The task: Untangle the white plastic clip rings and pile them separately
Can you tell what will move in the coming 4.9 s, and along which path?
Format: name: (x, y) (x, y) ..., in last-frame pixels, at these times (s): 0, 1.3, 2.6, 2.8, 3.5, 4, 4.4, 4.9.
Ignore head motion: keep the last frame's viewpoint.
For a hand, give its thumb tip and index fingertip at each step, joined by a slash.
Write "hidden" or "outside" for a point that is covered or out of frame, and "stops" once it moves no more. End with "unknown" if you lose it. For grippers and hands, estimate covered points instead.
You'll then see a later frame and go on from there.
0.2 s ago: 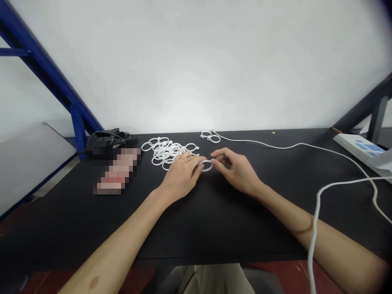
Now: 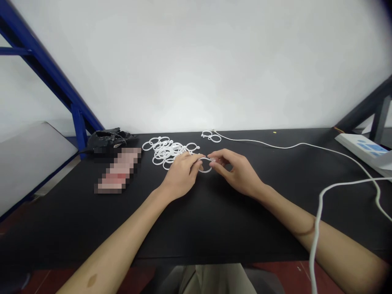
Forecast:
white plastic clip ring: (205, 165) (193, 160) hidden hidden hidden hidden hidden hidden
white plastic clip ring: (216, 139) (214, 138) (205, 164) (202, 164) (205, 168) (207, 157) (203, 151) (203, 151)
left hand: (200, 161)/(207, 160) (181, 147)/(180, 136) (207, 167)/(204, 169) (212, 170)/(205, 167) (211, 171)/(208, 157) (206, 166)/(205, 155) (205, 172)/(204, 159) (202, 170)/(202, 161)
right hand: (212, 164)/(208, 159) (214, 149)/(213, 146) (210, 157)/(206, 160) (208, 159)/(207, 158) (212, 159)/(211, 164) (213, 155)/(211, 154) (215, 157)/(210, 147) (213, 142)/(207, 134)

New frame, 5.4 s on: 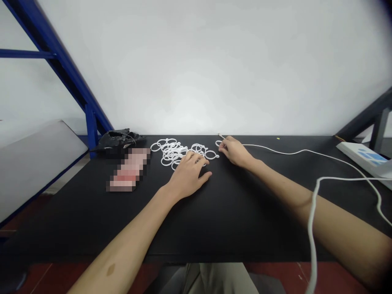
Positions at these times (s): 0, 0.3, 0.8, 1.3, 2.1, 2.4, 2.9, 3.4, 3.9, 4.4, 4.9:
white plastic clip ring: (219, 143) (221, 150) (213, 168) (218, 170) hidden hidden hidden hidden hidden hidden hidden
left hand: (210, 173)/(210, 166) (209, 169)/(210, 158) (214, 174)/(215, 159) (219, 177)/(217, 162) (203, 161)/(203, 147) (199, 164)/(196, 150) (209, 173)/(206, 157) (210, 174)/(205, 161) (210, 174)/(207, 162) (210, 174)/(207, 161) (206, 169)/(207, 164)
right hand: (221, 149)/(219, 150) (228, 155)/(225, 151) (218, 167)/(212, 163) (219, 163)/(219, 168) (216, 165)/(220, 150) (215, 169)/(223, 152) unknown

